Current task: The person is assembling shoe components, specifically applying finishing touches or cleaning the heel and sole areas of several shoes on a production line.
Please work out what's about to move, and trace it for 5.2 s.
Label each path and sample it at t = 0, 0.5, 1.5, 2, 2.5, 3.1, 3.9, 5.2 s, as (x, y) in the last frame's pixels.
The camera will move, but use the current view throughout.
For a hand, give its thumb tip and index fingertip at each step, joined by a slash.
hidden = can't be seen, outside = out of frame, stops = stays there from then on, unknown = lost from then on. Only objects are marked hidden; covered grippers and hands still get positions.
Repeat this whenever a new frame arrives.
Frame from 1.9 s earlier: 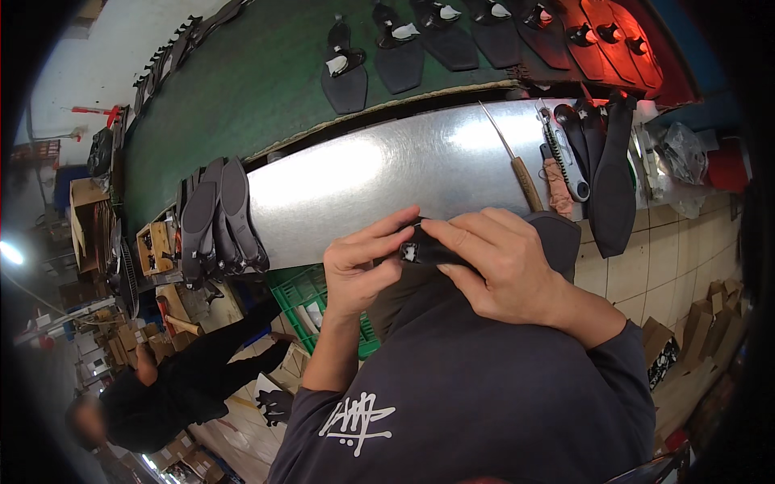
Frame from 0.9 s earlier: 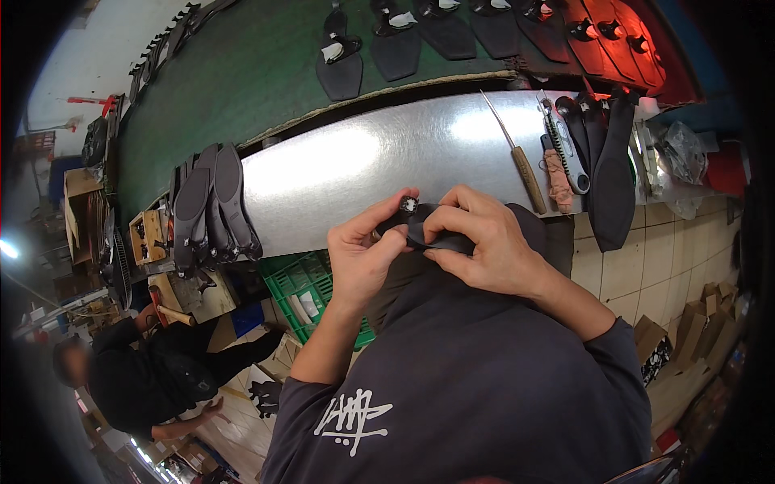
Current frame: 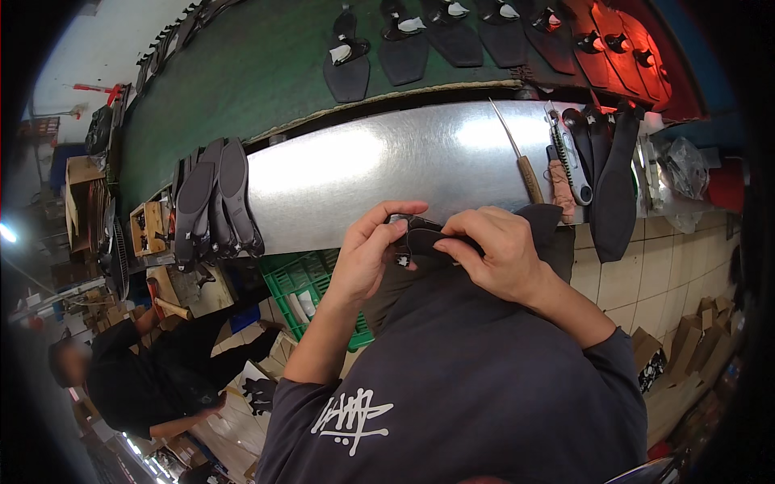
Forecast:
black shoe sole with attached heel: (472, 237) (476, 246) (369, 155) (412, 98) (458, 122) (473, 156) (453, 160) (185, 209)
wooden-handled awl: (521, 160) (521, 160) (511, 152) (451, 206) (435, 210) (430, 233) (423, 238) (452, 200)
left hand: (401, 220)/(421, 207) (416, 234)/(423, 227) (329, 196)/(341, 185) (356, 174)/(369, 169) (384, 181)/(402, 181) (352, 176)/(399, 190) (351, 169)/(388, 191) (197, 238)/(196, 230)
right hand: (445, 245)/(456, 233) (443, 245)/(450, 232) (487, 159)/(496, 126) (444, 203)/(430, 169) (441, 220)/(428, 180) (440, 247)/(429, 208) (435, 259)/(431, 251) (457, 211)/(455, 212)

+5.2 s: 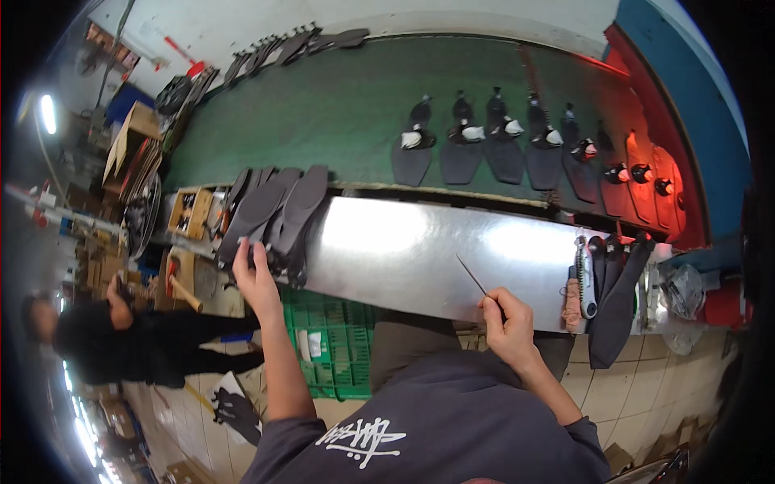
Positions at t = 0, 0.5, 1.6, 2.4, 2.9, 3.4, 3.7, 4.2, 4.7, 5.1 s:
black shoe sole with attached heel: (253, 213) hidden hidden hidden (275, 209) stops
wooden-handled awl: (486, 294) (505, 239) (545, 258) (550, 263) stops
black square-toed shoe sole: (412, 157) (412, 157) (416, 142) (575, 290) (541, 312) (510, 315) (511, 317) (511, 319) (512, 328) (516, 331)
glossy black shoe heel: (415, 139) (407, 138) (409, 131) (468, 244) (475, 283) (469, 292) (471, 294) (471, 296) (474, 303) (475, 309)
left hand: (257, 244)/(255, 236) (408, 139)/(377, 132) (414, 137)/(401, 122) (462, 238)/(469, 236) (466, 282)/(475, 261) (463, 297)/(470, 272) (463, 301)/(472, 274) (464, 305)/(474, 280) (460, 313)/(480, 291) (459, 316)/(485, 297)
right hand: (490, 303)/(488, 304) (515, 264)/(518, 246) (529, 267)/(538, 249) (571, 262)/(577, 259) (531, 328)/(550, 285) (509, 333)/(517, 300) (508, 332)/(516, 298) (509, 333)/(515, 298) (508, 338)/(509, 303) (502, 336)/(505, 303)

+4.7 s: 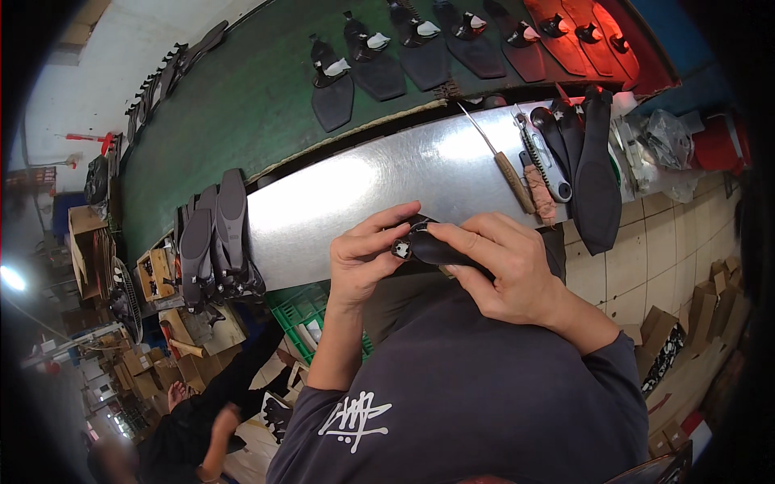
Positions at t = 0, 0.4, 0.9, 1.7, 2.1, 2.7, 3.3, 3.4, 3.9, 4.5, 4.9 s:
wooden-handled awl: (499, 157) (499, 157) (499, 157) (499, 157) (499, 157) (499, 157) (499, 157) (499, 157) (481, 149) (420, 250) (435, 230)
black square-toed shoe sole: (466, 250) (474, 252) (473, 245) (470, 244) (463, 247) (467, 254) (466, 261) (467, 260) (379, 167) (414, 169) (427, 172)
glossy black shoe heel: (411, 241) (416, 246) (413, 235) (411, 233) (405, 239) (413, 257) (410, 263) (410, 262) (324, 237) (375, 239) (390, 243)
left hand: (402, 258)/(408, 227) (404, 260)/(418, 230) (404, 247)/(415, 212) (405, 241)/(411, 209) (396, 232)/(408, 200) (406, 242)/(425, 230) (416, 248)/(425, 244) (417, 250)/(426, 244) (318, 224)/(323, 206) (365, 212)/(381, 205) (379, 209)/(390, 213)
right hand: (465, 266)/(442, 228) (458, 265)/(439, 230) (453, 254)/(442, 243) (445, 264)/(442, 249) (445, 268)/(440, 253) (443, 252)/(454, 248) (443, 256)/(444, 244) (443, 255)/(445, 246) (492, 148)/(493, 127) (428, 253)/(410, 215) (434, 236)/(423, 205)

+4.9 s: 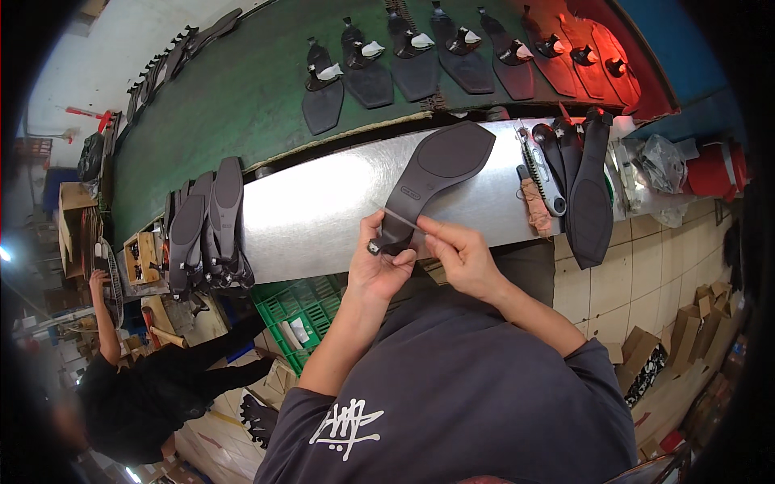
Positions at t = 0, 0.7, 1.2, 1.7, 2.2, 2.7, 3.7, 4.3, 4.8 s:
wooden-handled awl: (430, 235) (423, 235) (401, 265) (397, 261) (402, 261) (452, 181) (505, 169) (506, 176) (507, 183)
black square-toed shoe sole: (427, 177) (439, 192) (429, 182) (309, 166) (276, 164) (179, 236) stops
glossy black shoe heel: (385, 244) (368, 246) (356, 245) (374, 249) (302, 247) (175, 293) stops
black square-toed shoe sole: (322, 102) (322, 102) (322, 102) (322, 102) (322, 102) (322, 102) (322, 102) (490, 185) (453, 239)
glossy black shoe heel: (323, 76) (323, 76) (323, 76) (323, 76) (323, 76) (323, 76) (297, 92) (387, 237) (387, 246)
left hand: (377, 210)/(388, 214) (318, 218)/(377, 228) (298, 216)/(361, 224) (336, 203)/(355, 229) (248, 219)/(288, 216) (185, 236)/(174, 232) (308, 99)/(299, 93) (382, 243)/(386, 209) (382, 251)/(381, 217)
right hand: (430, 240)/(421, 208) (428, 245)/(407, 237) (415, 274)/(411, 268) (408, 269)/(413, 270) (412, 270)/(413, 272) (464, 201)/(455, 186) (505, 182)/(501, 155) (484, 234)/(491, 204) (450, 276)/(441, 226)

